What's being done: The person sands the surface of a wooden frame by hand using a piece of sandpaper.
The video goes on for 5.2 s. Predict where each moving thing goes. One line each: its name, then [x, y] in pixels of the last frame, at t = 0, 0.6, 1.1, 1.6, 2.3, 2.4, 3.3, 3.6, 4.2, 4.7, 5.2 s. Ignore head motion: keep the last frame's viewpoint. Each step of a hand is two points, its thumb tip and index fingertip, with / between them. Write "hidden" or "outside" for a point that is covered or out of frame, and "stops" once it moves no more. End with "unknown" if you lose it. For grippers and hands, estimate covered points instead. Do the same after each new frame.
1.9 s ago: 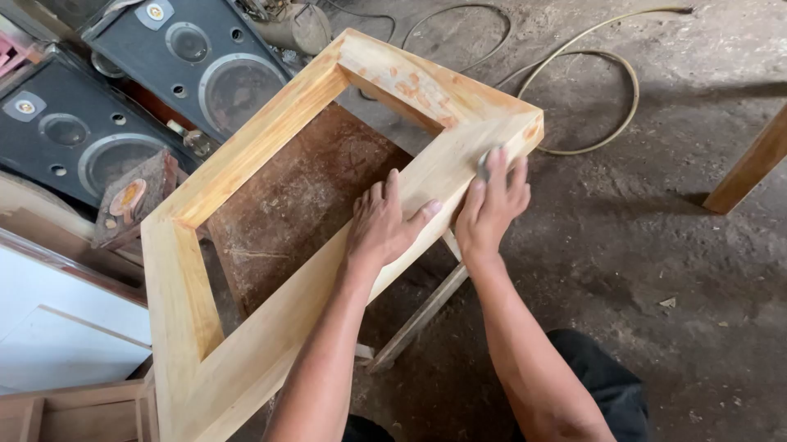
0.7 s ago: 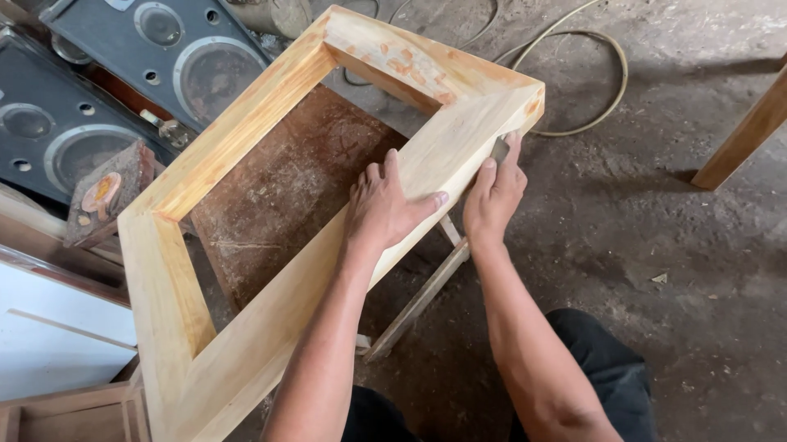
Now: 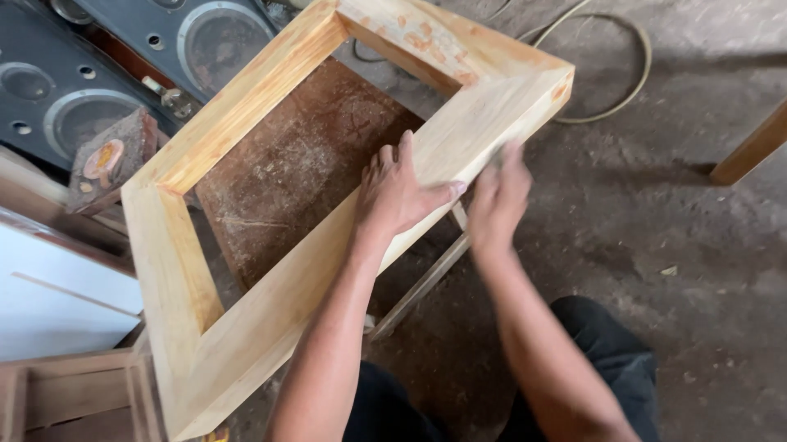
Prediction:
folded grey sandpaper: [499, 160] [533, 120] [491, 163] [564, 92] [553, 98] [539, 113] [540, 130] [513, 159] [514, 153] [571, 82] [473, 176]
left hand: [461, 193]/[400, 131] [460, 192]/[405, 128] [459, 193]/[404, 130] [461, 188]/[406, 132] [453, 173]/[404, 138] [454, 176]/[403, 139] [444, 170]/[405, 137] stops
right hand: [496, 167]/[516, 133] [513, 141]/[540, 110] [495, 161]/[518, 132] [552, 109]/[579, 85] [526, 121]/[547, 95] [524, 126]/[550, 103] [533, 136]/[548, 113] [520, 144]/[539, 121] [505, 169]/[527, 127] [557, 102]/[587, 70] [474, 186]/[488, 150]

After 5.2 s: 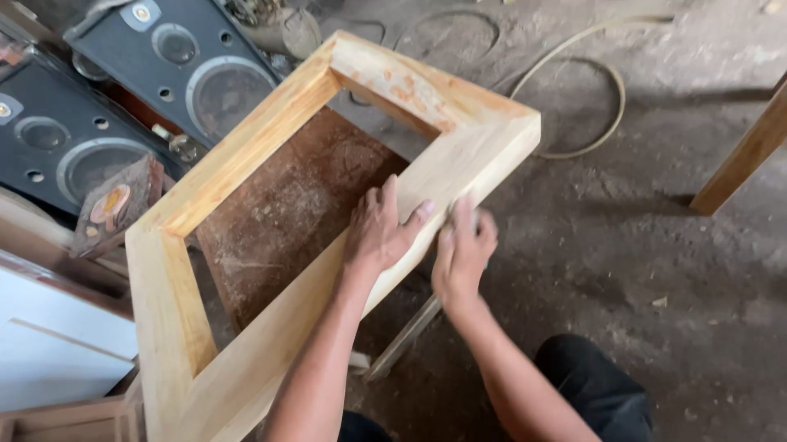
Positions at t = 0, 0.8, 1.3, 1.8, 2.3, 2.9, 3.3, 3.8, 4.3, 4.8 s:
folded grey sandpaper: [456, 214] [486, 169] [478, 211] [451, 218] [455, 187] [374, 265] [457, 220] [469, 198] [414, 255] [368, 304]
left hand: [431, 206]/[387, 174] [422, 203]/[385, 173] [372, 241]/[342, 216] [324, 235]/[328, 233] [299, 271]/[312, 274] [298, 273]/[295, 254] [330, 267]/[313, 251] [349, 271]/[323, 245] [350, 267]/[328, 240] [339, 268]/[324, 245]
right hand: [458, 223]/[469, 190] [481, 191]/[485, 166] [477, 230]/[480, 213] [407, 237]/[395, 209] [413, 211]/[406, 191] [337, 316]/[338, 310] [400, 240]/[390, 233] [479, 215]/[480, 194] [408, 265]/[414, 243] [382, 309]/[373, 289]

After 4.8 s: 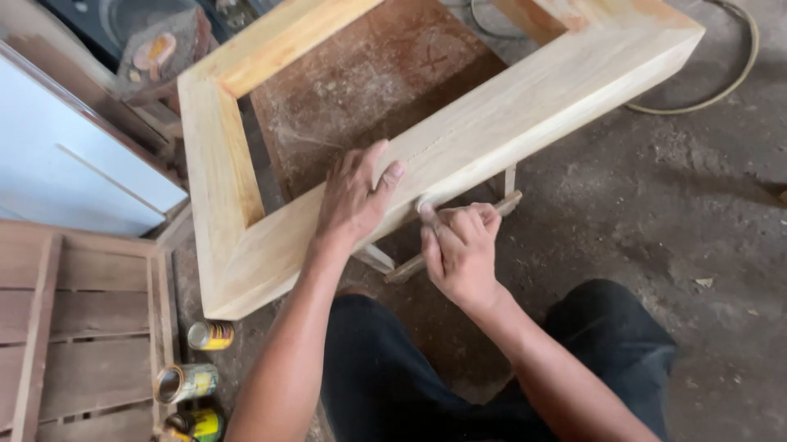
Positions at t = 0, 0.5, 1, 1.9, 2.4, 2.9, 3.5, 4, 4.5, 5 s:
folded grey sandpaper: [425, 209] [499, 142] [521, 130] [436, 155] [450, 120] [511, 115] [676, 82] [654, 59] [647, 62] [577, 118]
left hand: [399, 166]/[381, 141] [394, 170]/[374, 146] [388, 169]/[371, 148] [373, 163]/[366, 138] [392, 163]/[368, 136] [390, 167]/[368, 140] [422, 199]/[376, 145] [517, 158]/[469, 81] stops
right hand: [437, 217]/[436, 194] [468, 184]/[450, 181] [472, 172]/[464, 166] [405, 218]/[406, 216] [408, 172]/[399, 148] [467, 158]/[451, 149] [588, 99]/[588, 69] [634, 76]/[647, 55] [622, 81]/[655, 56] [576, 118]/[605, 91]

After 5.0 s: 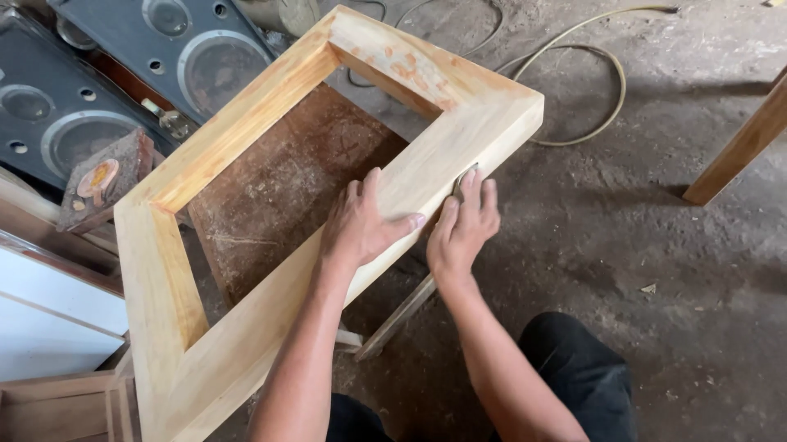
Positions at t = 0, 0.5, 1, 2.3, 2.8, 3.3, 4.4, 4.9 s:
folded grey sandpaper: [465, 184] [526, 113] [513, 130] [495, 114] [452, 50] [417, 59] [420, 62] [374, 53]
left hand: [421, 225]/[371, 166] [418, 225]/[364, 170] [416, 227]/[365, 169] [394, 214]/[347, 157] [347, 144]/[329, 145] [341, 127]/[308, 150] [355, 144]/[326, 162] [351, 143]/[326, 161]
right hand: [464, 185]/[480, 159] [518, 127]/[523, 111] [509, 134]/[512, 120] [436, 111]/[432, 89] [411, 87]/[408, 63] [396, 84]/[395, 64] [388, 93]/[396, 75] [345, 76]/[351, 60]

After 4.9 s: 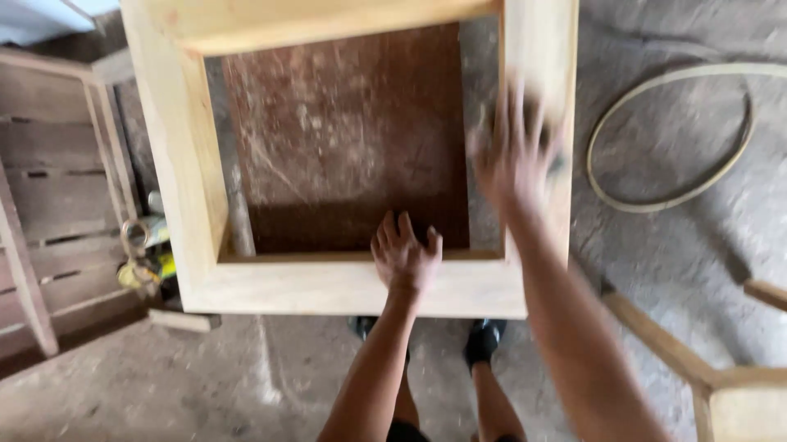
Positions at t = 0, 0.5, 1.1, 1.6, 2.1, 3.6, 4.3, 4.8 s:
folded grey sandpaper: [526, 141] [558, 47] [557, 257] [558, 167] [545, 307] [535, 294] [546, 255] [549, 253]
left hand: [429, 230]/[403, 214] [432, 232]/[404, 215] [433, 223]/[405, 208] [435, 220]/[407, 208] [432, 214]/[404, 204] [437, 225]/[413, 215] stops
right hand: [478, 140]/[508, 95] [499, 74]/[499, 44] [505, 264]/[498, 244] [524, 233]/[510, 222] [502, 279]/[511, 255] [498, 276]/[511, 250] [503, 242]/[513, 215] [509, 244]/[513, 220]

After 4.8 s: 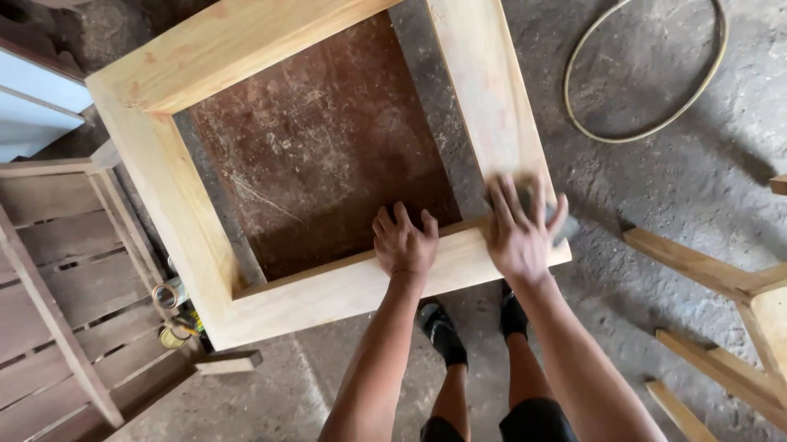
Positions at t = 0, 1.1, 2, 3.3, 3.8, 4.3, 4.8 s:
folded grey sandpaper: [539, 214] [556, 205] [563, 255] [532, 96] [532, 70] [527, 66] [514, 51]
right hand: [496, 214]/[495, 190] [522, 187]/[533, 159] [530, 242]/[538, 217] [493, 100]/[493, 72] [486, 78]/[487, 49] [488, 68]/[484, 46] [474, 53]/[468, 30]

